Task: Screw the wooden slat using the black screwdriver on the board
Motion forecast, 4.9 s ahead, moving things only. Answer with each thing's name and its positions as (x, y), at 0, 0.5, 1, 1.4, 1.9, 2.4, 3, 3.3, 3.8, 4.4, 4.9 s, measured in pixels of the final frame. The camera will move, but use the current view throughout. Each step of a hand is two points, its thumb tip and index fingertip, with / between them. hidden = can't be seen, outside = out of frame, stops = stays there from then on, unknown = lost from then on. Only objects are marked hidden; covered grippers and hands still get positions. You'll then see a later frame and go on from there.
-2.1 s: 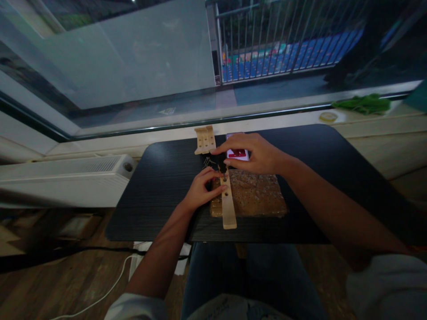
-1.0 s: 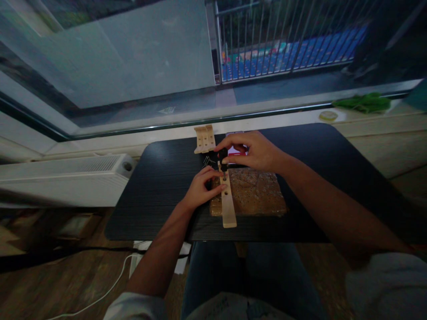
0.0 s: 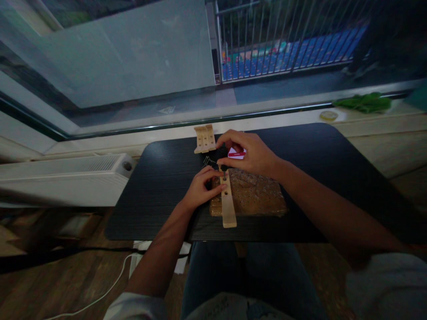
right hand: (217, 163)/(216, 151) (223, 160)/(212, 154) (224, 159)/(210, 151) (220, 161)/(212, 153) (219, 162)/(215, 153) (216, 164)/(221, 155) (221, 160)/(208, 155) (227, 158)/(209, 152) (225, 161)/(210, 152) (221, 166)/(216, 155) (219, 165)/(217, 153)

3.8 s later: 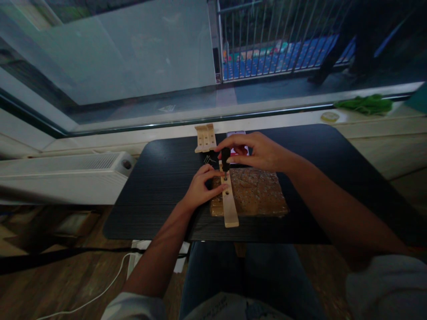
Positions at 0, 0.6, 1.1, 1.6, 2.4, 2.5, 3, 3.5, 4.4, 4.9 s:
right hand: (227, 160)/(212, 151) (222, 166)/(218, 155) (221, 164)/(219, 152) (226, 162)/(208, 154) (223, 162)/(212, 152) (223, 162)/(212, 151) (220, 165)/(214, 153) (219, 166)/(216, 154) (229, 161)/(211, 150) (223, 164)/(217, 154)

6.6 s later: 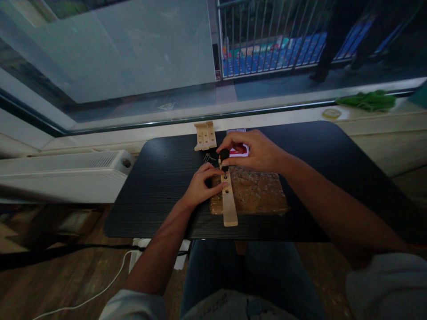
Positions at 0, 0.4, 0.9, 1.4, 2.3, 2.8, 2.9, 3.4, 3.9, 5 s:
right hand: (221, 164)/(219, 155) (220, 164)/(226, 154) (219, 165)/(213, 158) (227, 162)/(210, 152) (221, 164)/(219, 154) (220, 163)/(214, 152) (219, 164)/(211, 155) (228, 159)/(210, 151) (224, 162)/(214, 153) (219, 164)/(217, 152)

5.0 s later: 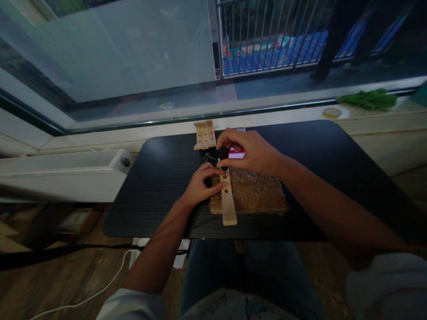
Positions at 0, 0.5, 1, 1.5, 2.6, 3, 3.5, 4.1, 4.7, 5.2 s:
right hand: (218, 163)/(216, 151) (229, 156)/(209, 148) (223, 161)/(214, 155) (218, 160)/(212, 157) (220, 163)/(218, 154) (218, 163)/(226, 153) (215, 165)/(211, 157) (222, 159)/(206, 154) (218, 162)/(209, 151) (216, 162)/(217, 151)

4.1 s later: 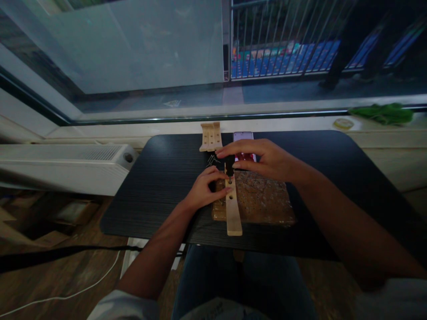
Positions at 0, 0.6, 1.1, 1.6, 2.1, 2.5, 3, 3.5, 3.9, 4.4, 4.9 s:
right hand: (232, 165)/(215, 158) (227, 167)/(218, 155) (224, 167)/(226, 156) (225, 172)/(216, 160) (231, 164)/(216, 153) (226, 168)/(220, 157) (224, 166)/(225, 156) (232, 166)/(216, 157) (231, 165)/(216, 157) (227, 169)/(225, 158) (226, 168)/(223, 156)

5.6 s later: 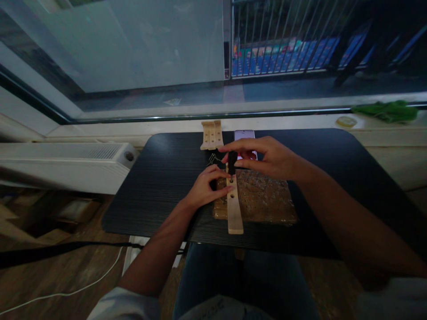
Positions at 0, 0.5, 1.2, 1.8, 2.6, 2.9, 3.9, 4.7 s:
right hand: (233, 164)/(216, 152) (229, 167)/(227, 156) (224, 167)/(220, 158) (234, 162)/(219, 153) (228, 166)/(223, 157) (227, 167)/(230, 160) (234, 162)/(221, 155) (228, 165)/(223, 158)

